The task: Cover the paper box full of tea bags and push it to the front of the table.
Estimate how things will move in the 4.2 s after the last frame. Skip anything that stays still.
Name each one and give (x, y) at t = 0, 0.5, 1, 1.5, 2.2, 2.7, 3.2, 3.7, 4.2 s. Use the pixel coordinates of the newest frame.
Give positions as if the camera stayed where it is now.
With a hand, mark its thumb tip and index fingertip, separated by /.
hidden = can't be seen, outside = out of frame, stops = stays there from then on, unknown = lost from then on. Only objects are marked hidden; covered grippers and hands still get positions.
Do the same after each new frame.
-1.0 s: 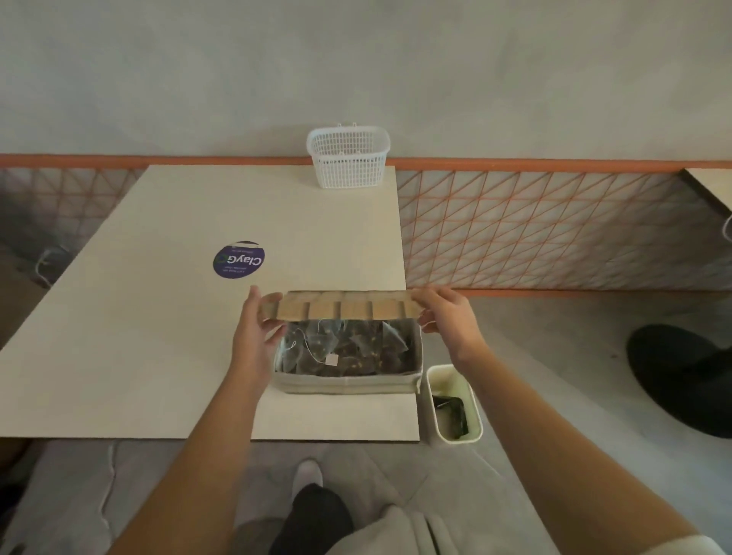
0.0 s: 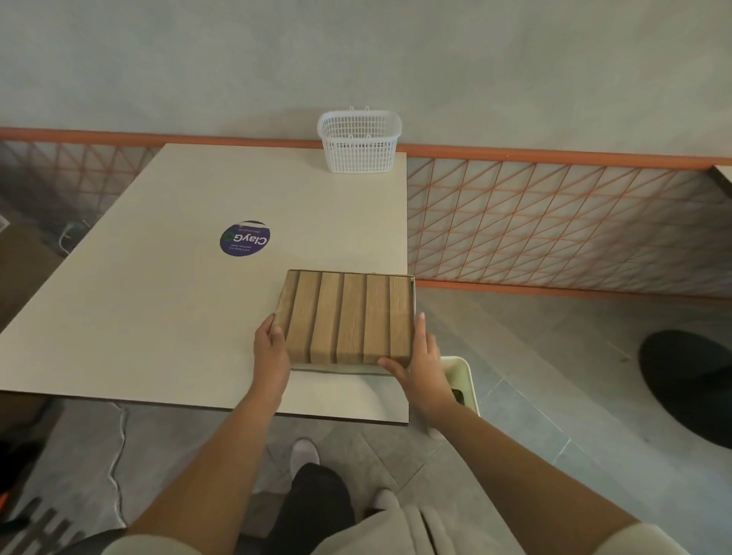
paper box with wood-striped lid: (345, 322) (332, 302) (263, 241) (232, 216) (230, 217) (227, 214) stops
left hand: (276, 326)/(272, 315) (279, 308)/(263, 312) (211, 243)/(201, 248) (188, 215)/(183, 221) (199, 228)/(186, 229) (199, 226)/(183, 222) (197, 234)/(186, 217) (198, 230)/(187, 216) (198, 223)/(181, 213)
right hand: (378, 357)/(422, 313) (371, 339)/(392, 301) (301, 274)/(315, 243) (263, 244)/(284, 222) (257, 222)/(284, 224) (248, 224)/(283, 211) (251, 229)/(284, 215) (250, 225)/(282, 211) (247, 223)/(283, 210)

